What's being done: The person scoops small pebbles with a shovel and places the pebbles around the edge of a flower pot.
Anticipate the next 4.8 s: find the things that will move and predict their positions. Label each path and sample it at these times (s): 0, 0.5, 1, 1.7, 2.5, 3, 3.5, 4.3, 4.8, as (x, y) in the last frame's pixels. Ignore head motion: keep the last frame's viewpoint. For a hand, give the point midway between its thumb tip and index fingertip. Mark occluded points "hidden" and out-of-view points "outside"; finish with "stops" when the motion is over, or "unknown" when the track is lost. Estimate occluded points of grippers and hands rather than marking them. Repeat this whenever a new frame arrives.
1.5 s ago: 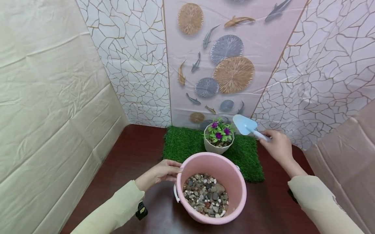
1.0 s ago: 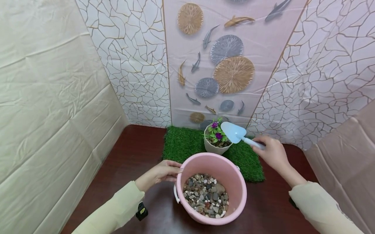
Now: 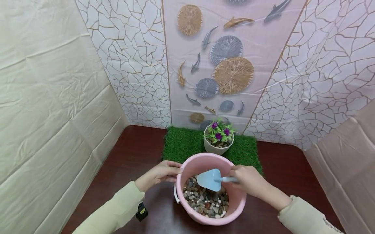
light blue plastic shovel: (216, 180) (216, 184) (216, 187) (211, 191) (205, 193) (206, 190) (211, 180) (222, 162) (234, 152)
scoop of small pebbles: hidden hidden hidden hidden hidden (190, 191) (194, 182) (205, 160) (219, 149)
right hand: (233, 180) (234, 184) (231, 185) (226, 187) (219, 188) (222, 184) (227, 176) (240, 161) (250, 154)

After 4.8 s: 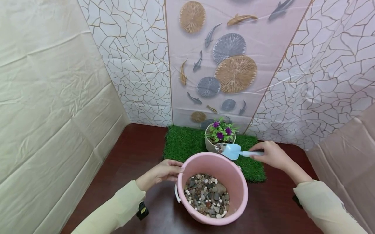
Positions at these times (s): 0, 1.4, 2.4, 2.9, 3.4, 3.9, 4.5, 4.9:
light blue plastic shovel: (236, 152) (226, 146) (223, 142) (221, 145) (220, 149) (214, 165) (215, 187) (216, 192)
right hand: (252, 154) (237, 148) (230, 142) (230, 144) (230, 149) (231, 165) (231, 185) (231, 190)

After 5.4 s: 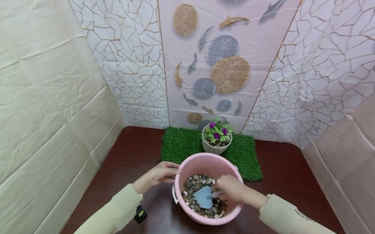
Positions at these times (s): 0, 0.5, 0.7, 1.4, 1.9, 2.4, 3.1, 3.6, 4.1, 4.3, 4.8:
light blue plastic shovel: (208, 196) (206, 196) (205, 191) (215, 169) (231, 156) (237, 150) (234, 141) (232, 138) (235, 146) (235, 148) (224, 163)
scoop of small pebbles: hidden hidden (190, 194) (200, 171) (215, 153) (223, 147) hidden hidden hidden hidden hidden
right hand: (222, 193) (220, 191) (222, 187) (234, 168) (248, 157) (248, 151) (244, 142) (241, 140) (248, 146) (250, 148) (243, 161)

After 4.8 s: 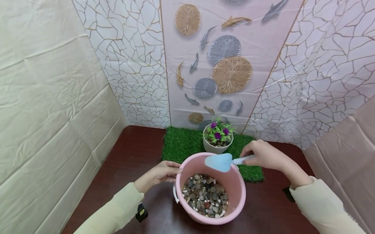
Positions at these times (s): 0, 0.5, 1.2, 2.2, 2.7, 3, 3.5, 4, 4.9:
light blue plastic shovel: (226, 162) (218, 183) (209, 194) (204, 187) (210, 178) (215, 171) (234, 159) (250, 149) (242, 134)
scoop of small pebbles: hidden hidden hidden (187, 188) (191, 176) (197, 168) (216, 154) (234, 143) hidden
right hand: (244, 161) (232, 181) (222, 192) (222, 185) (229, 176) (235, 170) (252, 161) (266, 151) (253, 136)

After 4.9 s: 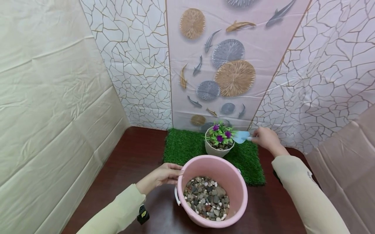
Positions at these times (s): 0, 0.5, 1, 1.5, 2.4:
light blue plastic shovel: (244, 137) (243, 134) (248, 136) (251, 143) (251, 165)
right hand: (255, 139) (254, 136) (259, 139) (262, 146) (258, 174)

